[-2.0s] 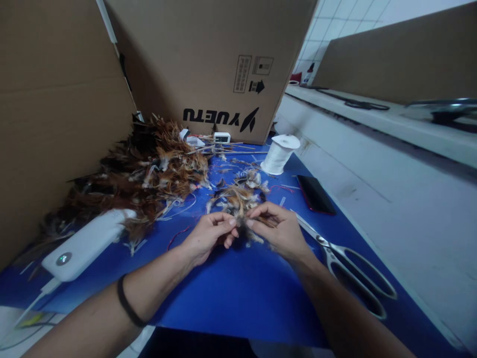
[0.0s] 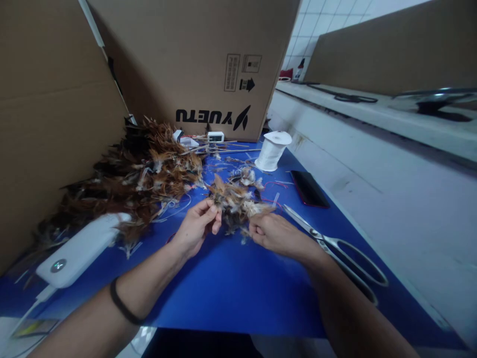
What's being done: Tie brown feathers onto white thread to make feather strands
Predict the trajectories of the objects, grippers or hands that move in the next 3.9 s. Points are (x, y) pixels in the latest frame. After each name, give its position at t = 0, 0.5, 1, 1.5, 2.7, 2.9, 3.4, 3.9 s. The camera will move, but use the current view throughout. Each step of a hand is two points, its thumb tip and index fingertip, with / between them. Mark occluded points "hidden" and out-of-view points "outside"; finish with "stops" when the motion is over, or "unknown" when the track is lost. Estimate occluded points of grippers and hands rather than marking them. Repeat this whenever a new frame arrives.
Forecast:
left hand: (221, 207)/(215, 216) (224, 209)/(220, 220) (225, 211)/(221, 220) (224, 211)/(223, 218) (228, 215)/(226, 223) (230, 216)/(227, 225) stops
right hand: (258, 232)/(256, 238) (249, 218)/(255, 217) (247, 213)/(247, 217) (244, 214)/(246, 218) (237, 217)/(242, 218) (238, 213)/(242, 217) (237, 219)/(239, 218) (236, 220)/(237, 218)

